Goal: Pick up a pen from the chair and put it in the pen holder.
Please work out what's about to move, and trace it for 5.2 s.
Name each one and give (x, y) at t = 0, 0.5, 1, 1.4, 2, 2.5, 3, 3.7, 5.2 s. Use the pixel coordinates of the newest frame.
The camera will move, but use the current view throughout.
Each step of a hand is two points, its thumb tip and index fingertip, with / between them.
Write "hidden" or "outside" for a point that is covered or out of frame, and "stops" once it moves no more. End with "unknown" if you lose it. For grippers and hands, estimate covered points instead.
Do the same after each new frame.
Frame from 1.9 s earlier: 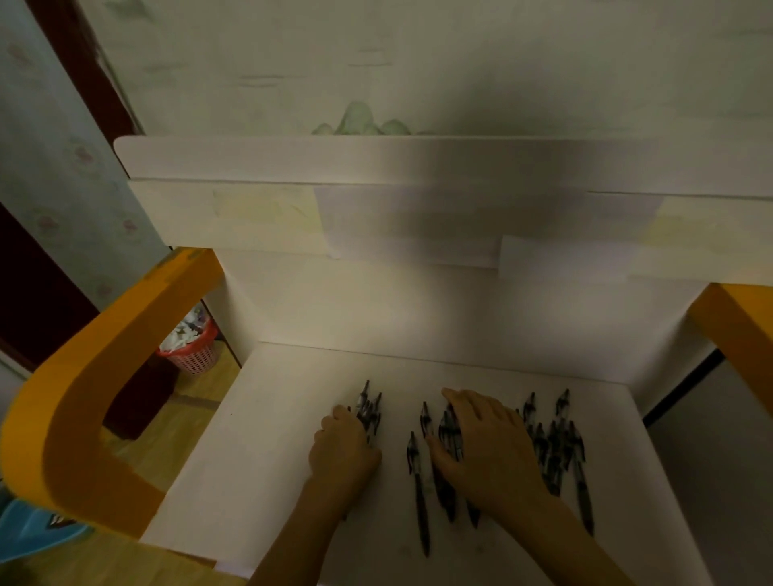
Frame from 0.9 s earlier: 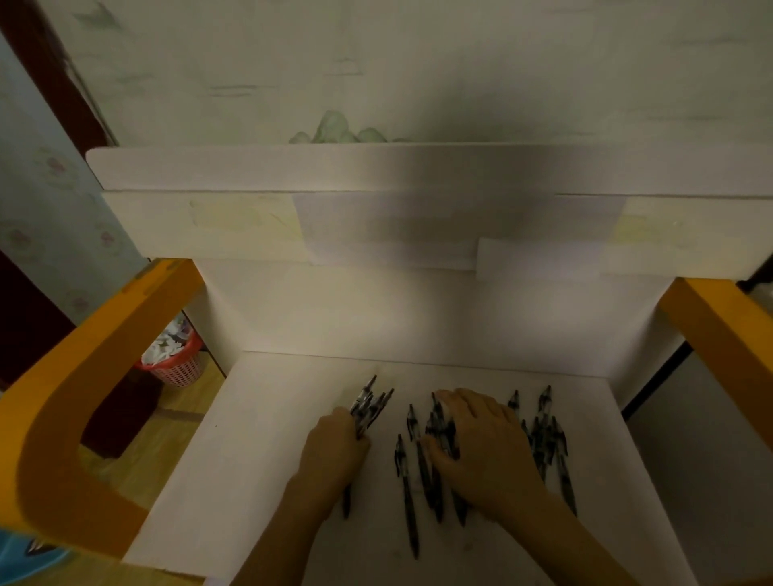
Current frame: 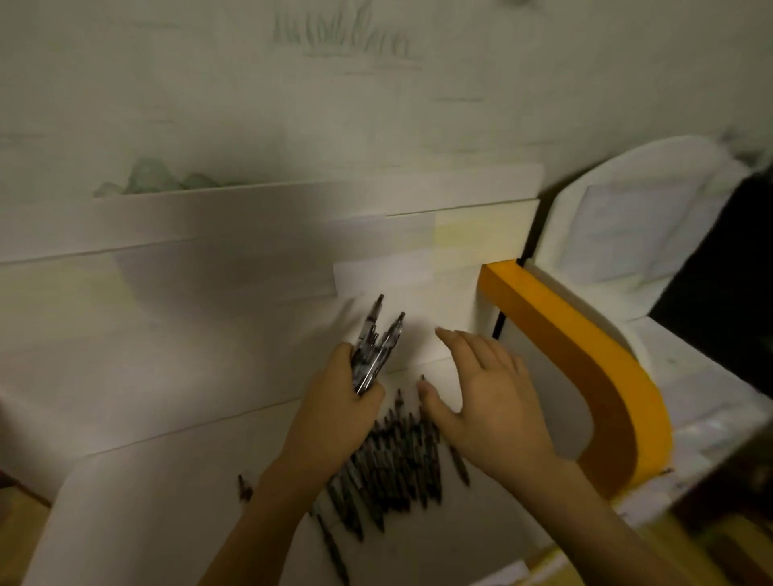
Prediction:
bunch of black pens: (366, 369) (705, 316) outside outside outside outside outside outside outside
left hand: (376, 378)/(377, 369) (720, 326)/(722, 316) outside outside outside outside outside outside outside
right hand: (422, 380)/(440, 330) outside outside outside outside outside outside outside outside

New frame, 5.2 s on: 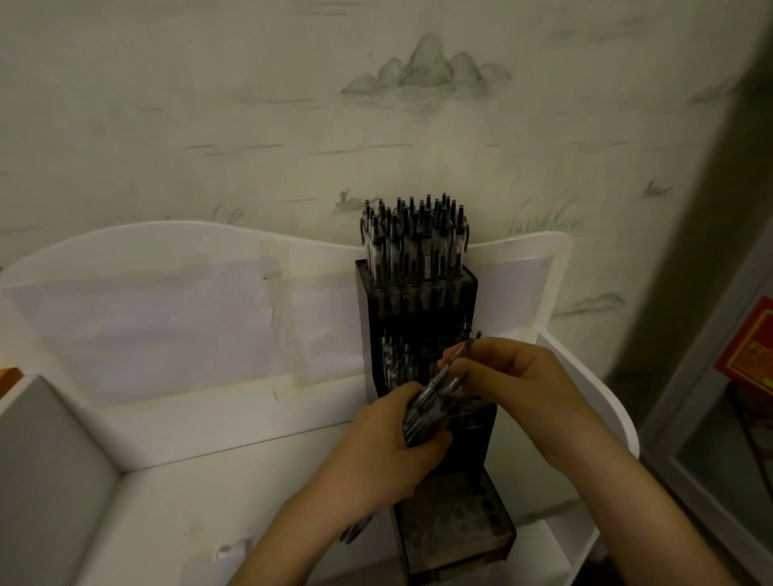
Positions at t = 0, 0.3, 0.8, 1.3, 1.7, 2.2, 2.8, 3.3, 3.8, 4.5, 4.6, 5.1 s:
bunch of black pens: (423, 417) (416, 412) (415, 414) (408, 411) (405, 415) (393, 424) (339, 459) (329, 465) (351, 483) (380, 500) (376, 499) (352, 493)
black gel pen: (442, 378) (494, 328) (491, 355) (481, 369) stops
black gel pen: hidden hidden hidden hidden hidden (413, 402) (413, 453) (403, 486) stops
black gel pen: hidden hidden hidden hidden hidden hidden hidden hidden hidden (398, 490) (412, 487) (436, 460)
left hand: (455, 428)/(452, 411) (449, 418)/(441, 417) (447, 421)/(438, 417) (439, 416)/(428, 413) (433, 425)/(428, 416) (418, 433)/(419, 416) (371, 460)/(363, 455) (361, 464)/(351, 461) (380, 487)/(373, 471) (408, 515)/(407, 498) (403, 512)/(398, 503) (365, 489)/(375, 488)
right hand: (455, 365)/(444, 354) (533, 300)/(529, 288) (495, 337)/(500, 324) (478, 366)/(482, 351) (463, 386)/(463, 383) (417, 400)/(414, 393) (419, 440)/(416, 424) (397, 477)/(405, 469) (401, 481)/(416, 475) (418, 471)/(414, 468) (435, 453)/(432, 450) (435, 441)/(441, 427)

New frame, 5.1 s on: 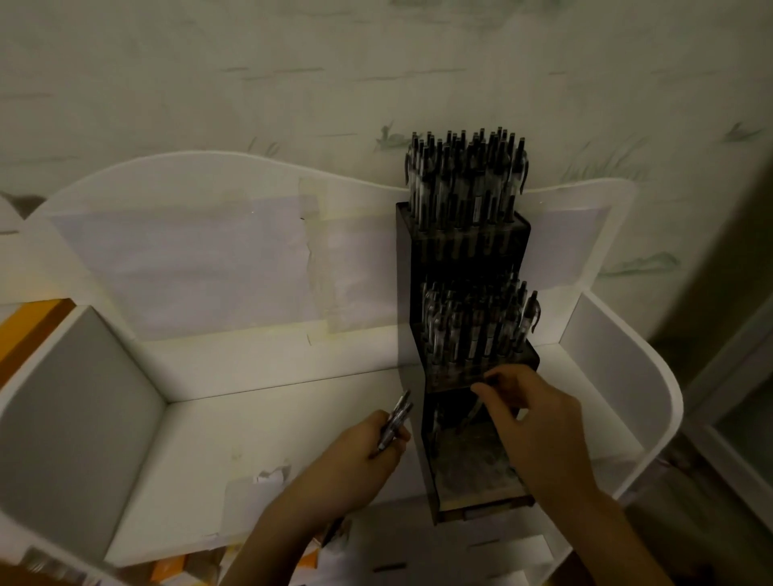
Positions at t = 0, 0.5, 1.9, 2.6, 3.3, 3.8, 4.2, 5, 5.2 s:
bunch of black pens: (389, 433) (388, 426) (408, 445) (396, 434) (413, 434) (430, 440) hidden hidden hidden
black gel pen: (476, 407) (450, 426) stops
black gel pen: hidden hidden (495, 387) (475, 411) (467, 427) stops
black gel pen: hidden hidden hidden hidden hidden (458, 421) (511, 398) (480, 427) (480, 427)
black gel pen: hidden hidden hidden hidden hidden hidden (399, 421) (407, 429) (415, 429)
left hand: (402, 430)/(411, 430) (398, 420)/(411, 419) (426, 439)/(436, 443) (418, 428)/(419, 431) (432, 435)/(435, 441) (450, 439)/(457, 447) (409, 422)/(408, 428) (418, 428)/(416, 430) (424, 427)/(423, 426)
right hand: (475, 389)/(482, 376) (449, 415)/(467, 410) (526, 374)/(517, 359) (477, 399)/(481, 381) (471, 421)/(482, 404) (480, 413)/(474, 402) (526, 388)/(526, 376) (482, 417)/(486, 414) (485, 418)/(490, 410)

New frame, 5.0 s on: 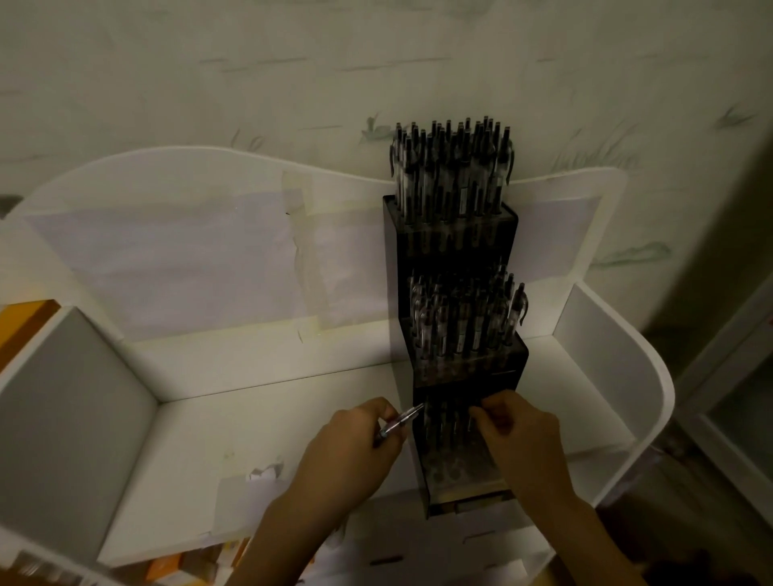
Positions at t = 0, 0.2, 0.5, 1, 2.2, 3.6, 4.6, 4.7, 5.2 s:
black gel pen: (396, 424) (404, 424) (426, 434) (441, 418) (490, 414) hidden hidden hidden hidden
left hand: (407, 423)/(405, 425) (413, 422)/(413, 421) (435, 432)/(435, 423) (442, 423)/(440, 419) (409, 412)/(394, 351) (237, 569)/(175, 480) unknown
right hand: (472, 410)/(476, 407) (474, 411)/(480, 403) (441, 455)/(443, 433) (441, 427)/(443, 416) (491, 408)/(492, 398) (280, 533)/(281, 441) outside outside outside

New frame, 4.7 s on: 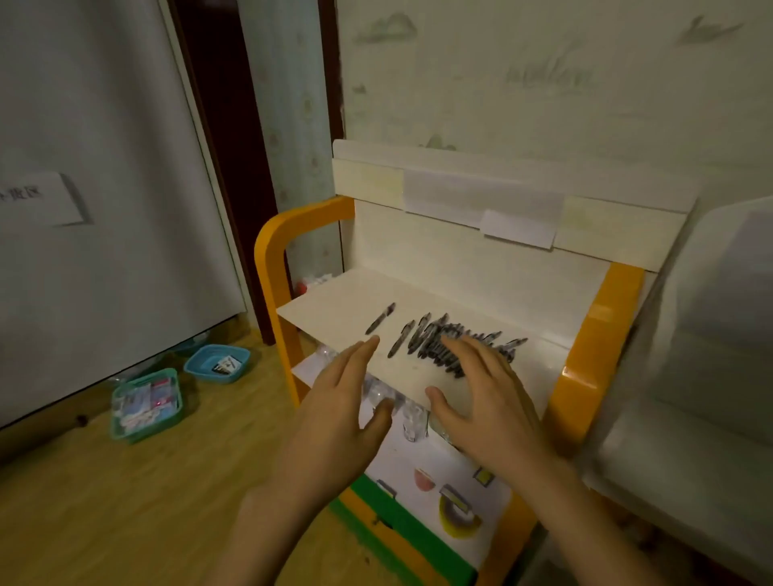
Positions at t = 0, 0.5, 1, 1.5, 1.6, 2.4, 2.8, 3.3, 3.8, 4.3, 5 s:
bunch of black pens: (419, 336) (419, 336) (423, 330) (434, 336) (438, 337) (445, 330) (453, 295) (473, 215) (619, 222) outside outside
left hand: (396, 396)/(378, 327) (398, 321)/(393, 288) (428, 331)/(417, 329) (440, 341)/(430, 331) (439, 340)/(435, 330) (440, 329)/(434, 332) (446, 294)/(444, 292) (479, 215)/(483, 203) (624, 224)/(631, 219) outside outside
right hand: (431, 387)/(446, 333) (440, 319)/(460, 295) (445, 318)/(469, 303) (453, 319)/(474, 304) (453, 318)/(474, 303) (465, 311)/(483, 298) (464, 289)/(483, 274) (485, 230)/(513, 206) (648, 260)/(727, 221) unknown

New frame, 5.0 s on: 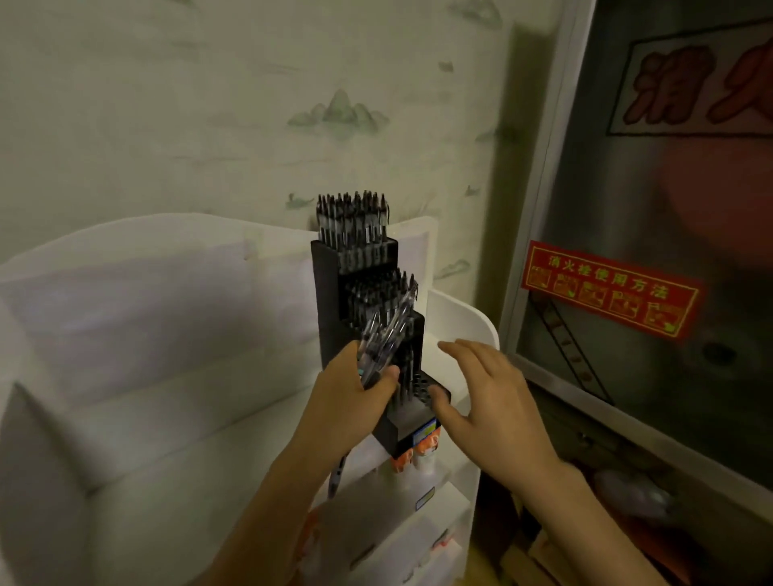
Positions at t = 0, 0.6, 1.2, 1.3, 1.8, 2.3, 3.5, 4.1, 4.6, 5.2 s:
bunch of black pens: (377, 348) (398, 341) (384, 343) (383, 342) (378, 342) (377, 354) (342, 378) (342, 376) (358, 373) (361, 376)
black gel pen: hidden (414, 321) (430, 324) (429, 331) (425, 354) (424, 351) hidden hidden hidden hidden
black gel pen: hidden hidden hidden hidden hidden hidden (397, 356) (387, 378) (389, 374) hidden
left hand: (395, 362)/(386, 367) (413, 347)/(406, 342) (397, 346)/(394, 343) (396, 344)/(394, 341) (390, 348)/(390, 344) (389, 356)/(387, 358) (359, 376)/(354, 383) (358, 375)/(353, 384) (372, 371)/(369, 375) (383, 379)/(376, 381)
right hand: (433, 388)/(441, 342) (422, 306)/(414, 313) (436, 313)/(430, 312) (432, 320)/(424, 316) (426, 344)/(425, 343) (422, 338)/(428, 338) (398, 339)/(395, 333) (383, 372)/(383, 360) (381, 367)/(380, 351) (408, 323)/(400, 327)

